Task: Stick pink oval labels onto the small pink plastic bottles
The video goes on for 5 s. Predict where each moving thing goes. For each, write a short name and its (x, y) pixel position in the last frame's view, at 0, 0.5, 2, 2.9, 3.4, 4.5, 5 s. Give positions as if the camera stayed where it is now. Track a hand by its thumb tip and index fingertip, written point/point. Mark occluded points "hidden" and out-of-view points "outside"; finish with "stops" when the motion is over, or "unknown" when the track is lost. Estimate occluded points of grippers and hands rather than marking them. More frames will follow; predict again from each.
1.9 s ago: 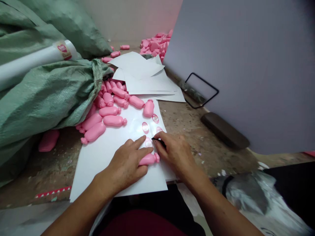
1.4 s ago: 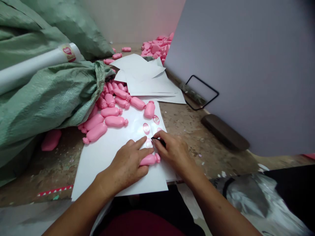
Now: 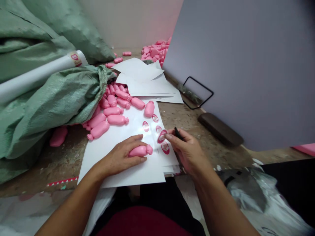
black pen-like tool: (178, 134) (161, 157) (154, 163) (152, 165) (156, 163) (145, 166) (144, 164)
small pink plastic bottle: (140, 151) (130, 162) (117, 171) (117, 168) (112, 166) (127, 170) (127, 167)
pink oval label: (162, 136) (145, 168) (137, 175) (135, 175) (134, 174) (130, 174) (129, 172)
left hand: (144, 158)/(147, 148) (138, 155)/(137, 148) (136, 168)/(126, 148) (137, 168)/(129, 153) (133, 165)/(125, 149) (119, 149)/(130, 150) (119, 151)/(130, 148)
right hand: (162, 136)/(165, 137) (144, 161)/(145, 157) (142, 165)/(140, 154) (137, 171)/(141, 172) (139, 166)/(139, 162) (131, 171)/(130, 171) (130, 169)/(132, 171)

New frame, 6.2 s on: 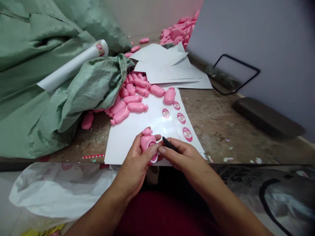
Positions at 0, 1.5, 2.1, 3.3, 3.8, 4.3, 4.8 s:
black pen-like tool: (170, 145) (181, 134) (173, 117) (176, 111) (175, 110) (177, 108) (177, 107)
small pink plastic bottle: (149, 144) (77, 175) hidden hidden hidden hidden hidden
small pink plastic bottle: (120, 117) (120, 117) hidden (164, 121) (162, 120) (161, 120) (161, 123)
left hand: (158, 141)/(151, 131) (89, 164)/(89, 152) (121, 114)/(126, 110) (159, 125)/(169, 121) (159, 124)/(167, 121) (159, 124)/(168, 124) (158, 126)/(168, 126)
right hand: (156, 147)/(154, 150) (166, 134)/(166, 133) (175, 117)/(170, 119) (174, 110)/(172, 113) (172, 109)/(171, 111) (173, 108)/(171, 109) (172, 106)/(167, 107)

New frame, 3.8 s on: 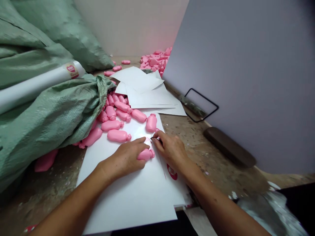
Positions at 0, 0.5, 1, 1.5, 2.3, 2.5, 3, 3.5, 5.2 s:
black pen-like tool: (157, 139) (159, 138) (159, 140) (174, 137) (167, 216) (167, 216) (164, 212) (164, 210) (175, 174)
small pink plastic bottle: (145, 155) (144, 157) (144, 160) (143, 164) (134, 220) (137, 222) (138, 220) (139, 223) outside
pink oval label: (148, 142) (148, 142) (148, 142) (157, 138) (145, 225) (142, 217) (142, 216) (142, 217) hidden
left hand: (141, 159)/(150, 154) (142, 161)/(151, 162) (140, 163)/(151, 162) (139, 170)/(150, 162) (119, 187)/(137, 184) (120, 188)/(140, 186) (123, 188)/(142, 183) (128, 192)/(142, 183) outside/(32, 218)
right hand: (154, 138)/(153, 140) (155, 138)/(153, 137) (155, 141)/(150, 138) (160, 138)/(162, 141) (148, 224)/(156, 206) (148, 222)/(156, 206) (147, 217)/(154, 202) (147, 216)/(153, 203) (165, 175)/(165, 174)

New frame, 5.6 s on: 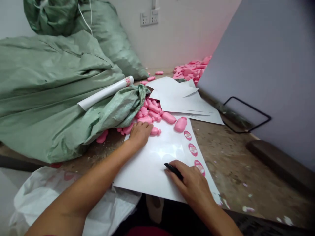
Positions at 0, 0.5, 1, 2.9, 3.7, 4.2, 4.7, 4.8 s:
black pen-like tool: (174, 171) (176, 199) (179, 188) (209, 112) (172, 169) (171, 169) stops
small pink plastic bottle: (153, 131) (146, 124) (115, 137) (112, 152) (149, 149) stops
white label backing sheet: (158, 156) (153, 156) (151, 159) (181, 96) stops
left hand: (146, 131)/(152, 128) (142, 130)/(146, 123) (119, 145)/(120, 135) (118, 155)/(113, 151) (153, 147)/(151, 144) stops
right hand: (166, 170)/(166, 169) (175, 194)/(166, 190) (172, 194)/(175, 194) (203, 115)/(203, 115) (169, 167)/(167, 168) stops

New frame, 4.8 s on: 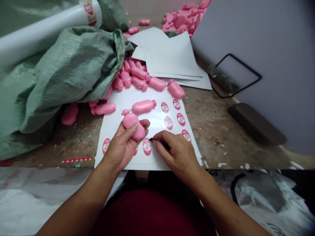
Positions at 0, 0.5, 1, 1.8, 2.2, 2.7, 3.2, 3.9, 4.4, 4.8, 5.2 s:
black pen-like tool: (158, 141) (159, 140) (161, 143) hidden hidden hidden hidden (182, 159) (175, 152) (178, 157) (194, 146)
small pink plastic bottle: (133, 126) (133, 125) (133, 126) (139, 131) (154, 155) (153, 154) (152, 154) (148, 150) (152, 153) (154, 155) (150, 154)
pink oval label: (147, 147) (147, 147) (147, 147) (159, 152) (158, 160) (155, 160) (156, 160) (150, 156) (158, 158) (156, 164) (170, 161)
left hand: (139, 124)/(136, 119) (138, 124)/(135, 117) (138, 124)/(136, 118) (146, 127)/(145, 124) (143, 134)/(160, 135) (143, 135)/(158, 134) (160, 148)/(158, 135) (158, 150)/(154, 134) (166, 159)/(157, 135) (152, 142)/(160, 142) (146, 140)/(156, 136)
right hand: (156, 141)/(154, 143) (156, 139)/(153, 141) (157, 141)/(154, 143) (165, 142)/(168, 146) (165, 150)/(160, 145) (162, 149)/(160, 144) (161, 149)/(159, 144) (166, 157)/(154, 155) (158, 155)/(161, 156) (160, 156)/(163, 163) (172, 152)/(174, 153)

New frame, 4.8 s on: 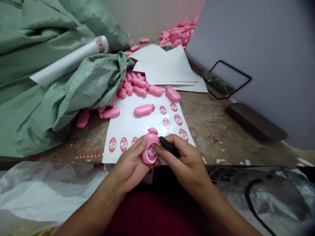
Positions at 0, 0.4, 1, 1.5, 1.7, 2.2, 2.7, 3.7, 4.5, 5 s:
black pen-like tool: (169, 147) (180, 136) (170, 142) (169, 141) (169, 141) (167, 143) (172, 136) (154, 142) (153, 140) (151, 140)
small pink plastic bottle: (111, 113) (111, 113) (111, 113) (111, 113) (111, 113) (111, 113) (111, 113) (112, 113) (128, 125) (127, 127)
pink oval label: (152, 153) (162, 148) (154, 153) (154, 152) (154, 151) (153, 151) (152, 151) hidden hidden hidden
left hand: (148, 136)/(155, 136) (144, 135)/(153, 132) (142, 134)/(155, 134) (142, 134)/(156, 132) (143, 133)/(156, 133) (160, 148)/(157, 136) (165, 165)/(157, 138) (113, 115)/(118, 111) (136, 128)/(130, 122) (135, 129)/(129, 121)
right hand: (155, 146)/(158, 152) (162, 141)/(165, 143) (157, 147)/(164, 137) (156, 146)/(165, 136) (155, 145)/(163, 136) (156, 144)/(160, 140) (158, 141)/(165, 140) (150, 141)/(149, 143) (149, 139)/(148, 141) (147, 139)/(148, 141)

